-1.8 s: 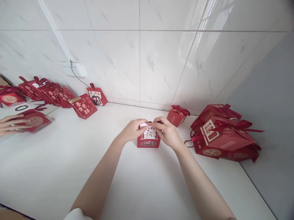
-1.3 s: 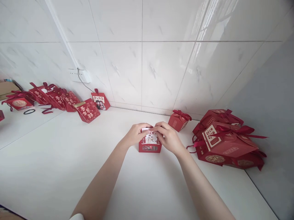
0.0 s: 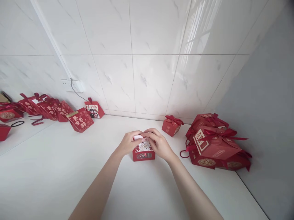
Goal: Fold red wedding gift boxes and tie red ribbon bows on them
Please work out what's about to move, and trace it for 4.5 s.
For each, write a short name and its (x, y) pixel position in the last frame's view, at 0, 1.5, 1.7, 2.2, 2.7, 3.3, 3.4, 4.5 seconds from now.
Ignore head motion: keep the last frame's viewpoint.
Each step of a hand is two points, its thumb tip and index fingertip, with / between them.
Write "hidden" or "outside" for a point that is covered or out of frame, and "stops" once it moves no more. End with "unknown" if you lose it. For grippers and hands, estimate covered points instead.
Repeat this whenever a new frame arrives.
red triangular gift box with window and white cartoon panel: (144, 150) (146, 148) (146, 147) (146, 148) (147, 150) (148, 150) (148, 150) (146, 132)
left hand: (145, 138)/(146, 138) (148, 139)/(148, 137) (148, 140)/(146, 138) (146, 136)/(147, 138) (146, 142)/(145, 144) (147, 139)/(147, 141) (148, 138)/(146, 142) (136, 135)/(138, 132)
right hand: (150, 137)/(141, 136) (155, 134)/(155, 135) (155, 135)/(154, 135) (150, 136)/(148, 134) (148, 141)/(148, 141) (151, 138)/(148, 136) (151, 137)/(148, 136) (154, 135)/(151, 129)

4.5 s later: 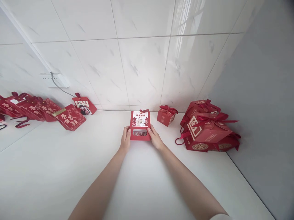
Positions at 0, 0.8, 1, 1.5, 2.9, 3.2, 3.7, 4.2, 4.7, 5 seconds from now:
red triangular gift box with window and white cartoon panel: (140, 125) (141, 124) (142, 125) (140, 127) (142, 122) (137, 124) (138, 125) (135, 123) (124, 123) (137, 124)
left hand: (130, 129)/(132, 126) (133, 129)/(137, 125) (136, 131)/(138, 125) (133, 130)/(133, 126) (130, 127)/(137, 125) (129, 127)/(131, 122) (128, 127)/(132, 124) (124, 125)/(129, 122) (125, 127)/(132, 125) (131, 126)/(136, 122)
right hand: (148, 128)/(145, 122) (149, 127)/(146, 123) (150, 126)/(146, 124) (146, 129)/(143, 127) (145, 131)/(146, 123) (146, 130)/(148, 123) (149, 128)/(149, 122) (148, 128)/(146, 122) (143, 132)/(143, 125) (139, 138)/(144, 123)

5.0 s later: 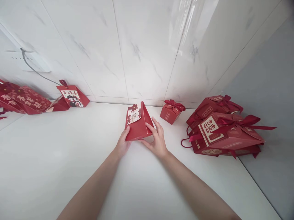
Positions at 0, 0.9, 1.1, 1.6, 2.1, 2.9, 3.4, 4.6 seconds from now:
red triangular gift box with window and white cartoon panel: (138, 122) (125, 117) (137, 116) (142, 122) stops
left hand: (130, 125)/(137, 120) (127, 126)/(128, 123) (128, 126)/(131, 124) (133, 129)/(134, 127) (132, 128)/(133, 127) (131, 127)/(134, 125) (135, 129)/(134, 127) (130, 127)/(135, 120)
right hand: (140, 140)/(148, 123) (151, 133)/(151, 120) (155, 136)/(154, 120) (154, 126)/(152, 124) (155, 126)/(154, 128) (155, 126)/(154, 130) (157, 124)/(156, 129) (149, 128)/(147, 127)

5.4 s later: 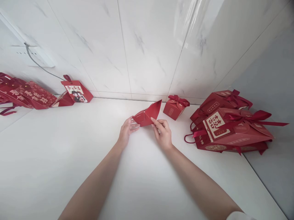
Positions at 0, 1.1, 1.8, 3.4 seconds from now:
red triangular gift box with window and white cartoon panel: (147, 115) (120, 106) (120, 110) (144, 126)
left hand: (131, 120)/(134, 116) (111, 119)/(130, 115) (118, 118)/(136, 120) (140, 126)/(133, 116)
right hand: (155, 126)/(152, 118) (151, 131)/(147, 125) (150, 130)/(147, 125) (170, 115)/(156, 115)

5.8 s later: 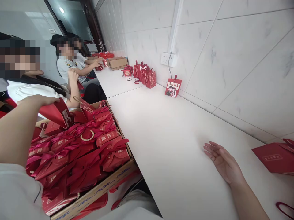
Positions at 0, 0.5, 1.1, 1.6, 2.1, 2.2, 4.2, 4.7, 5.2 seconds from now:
small red gift box with ribbon bow: (276, 158) (276, 158) (276, 158) (276, 158) (276, 158) (276, 158) (216, 135) (219, 136) (218, 137)
right hand: (220, 149)/(211, 143) (218, 147)/(210, 142) (217, 145)/(209, 140) (216, 141)/(208, 137) (220, 136)/(212, 132) (221, 136)/(212, 132) (266, 151)/(249, 140) (256, 153)/(265, 145) unknown

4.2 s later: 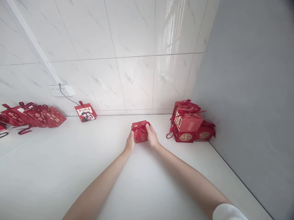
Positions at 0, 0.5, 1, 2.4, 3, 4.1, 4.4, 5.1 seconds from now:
small red gift box with ribbon bow: (141, 131) (142, 131) (142, 132) (137, 135) (137, 135) (135, 135) (135, 133) (138, 136)
left hand: (133, 130)/(138, 127) (137, 132)/(132, 124) (139, 134)/(136, 132) (135, 133)/(124, 135) (134, 134)/(126, 137) (135, 136)/(127, 140) (134, 133)/(127, 138) (137, 135)/(128, 139)
right hand: (147, 125)/(143, 124) (147, 128)/(149, 121) unknown

